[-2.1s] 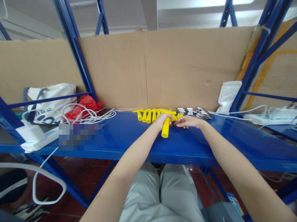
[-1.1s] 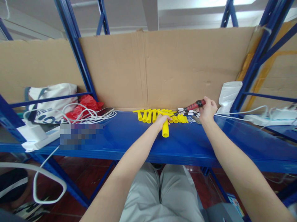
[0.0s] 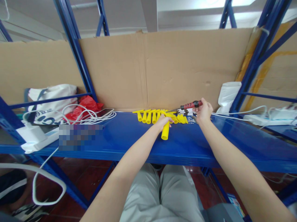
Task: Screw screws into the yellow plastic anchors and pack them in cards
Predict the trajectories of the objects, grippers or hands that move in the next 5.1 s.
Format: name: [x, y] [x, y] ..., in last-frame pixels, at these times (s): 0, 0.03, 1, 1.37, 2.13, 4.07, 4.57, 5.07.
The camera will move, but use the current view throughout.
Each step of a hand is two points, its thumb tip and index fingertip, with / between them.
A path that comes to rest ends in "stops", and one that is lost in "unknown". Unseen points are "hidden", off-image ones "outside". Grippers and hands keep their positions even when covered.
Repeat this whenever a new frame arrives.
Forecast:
left hand: [173, 121]/[172, 116] [173, 121]/[172, 116] [169, 121]/[165, 114] [167, 121]/[164, 114] [167, 121]/[164, 114] stops
right hand: [203, 96]/[203, 103] [203, 96]/[203, 103] [198, 97]/[197, 101] [196, 97]/[196, 103] [193, 98]/[195, 104] [194, 97]/[196, 101] [194, 98]/[195, 101] [197, 96]/[196, 102]

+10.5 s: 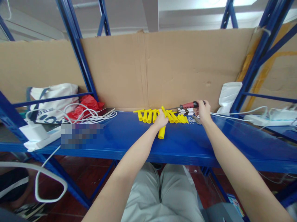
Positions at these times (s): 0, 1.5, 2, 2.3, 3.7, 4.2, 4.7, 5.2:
red and black screwdriver: [188, 105] [184, 113] [181, 119] [181, 120] [174, 124] [176, 124] stops
left hand: [166, 119]/[164, 112] [167, 119]/[164, 112] [168, 119]/[165, 112] [168, 119]/[165, 112] [169, 119]/[166, 112] [176, 121]/[173, 113] [178, 123]/[175, 114] [176, 122]/[173, 115]
right hand: [196, 97]/[198, 101] [191, 104]/[193, 108] [187, 115]/[187, 117] [188, 114]/[189, 117] [175, 123]/[181, 127] [177, 113]/[177, 113] [177, 113]/[176, 114] [186, 110]/[184, 111]

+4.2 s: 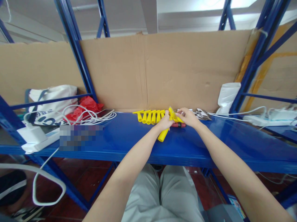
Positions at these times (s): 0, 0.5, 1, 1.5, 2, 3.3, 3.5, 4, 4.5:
yellow T-shaped plastic piece: [166, 128] [167, 130] [166, 130] [167, 129] [169, 125] [170, 125] [170, 125] [167, 121] [165, 122]
left hand: [175, 121]/[172, 114] [178, 123]/[175, 115] [175, 123]/[173, 116] [174, 123]/[173, 116] [178, 116]/[177, 114] [182, 117]/[182, 119] [181, 116]/[180, 118] [171, 115]/[172, 103] [171, 122]/[181, 116]
right hand: [176, 114]/[176, 114] [177, 114]/[175, 114] [185, 111]/[184, 111] [194, 120]/[192, 122] [186, 114]/[181, 116] [178, 116]/[176, 114] [179, 115]/[176, 114] [191, 112]/[187, 113] [190, 113]/[186, 113]

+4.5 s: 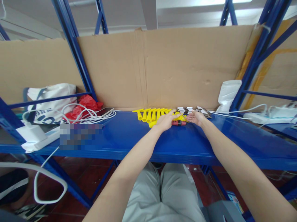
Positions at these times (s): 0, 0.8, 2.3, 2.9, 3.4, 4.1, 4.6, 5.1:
right hand: [190, 111]/[186, 112] [180, 115]/[179, 115] [198, 115]/[198, 115] [182, 117]/[175, 114] [185, 115]/[177, 113] [184, 117]/[184, 114] [184, 115]/[182, 115] [183, 114]/[181, 114]

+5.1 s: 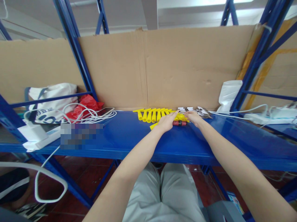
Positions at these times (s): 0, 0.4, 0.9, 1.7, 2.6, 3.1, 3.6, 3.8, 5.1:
yellow T-shaped plastic piece: [166, 121] [166, 121] [179, 114] [153, 108] [151, 111] [151, 115] stops
left hand: [170, 120]/[179, 110] [171, 120]/[178, 109] [170, 119]/[175, 109] [152, 114]/[154, 108] [155, 116]/[153, 110] [165, 114]/[168, 111] [169, 118]/[174, 118] [169, 118]/[175, 118] [163, 114]/[166, 110]
right hand: [183, 114]/[182, 114] [178, 114]/[175, 111] [190, 107]/[190, 106] [189, 108]/[188, 108] [186, 111]/[183, 112] [183, 114]/[181, 116] stops

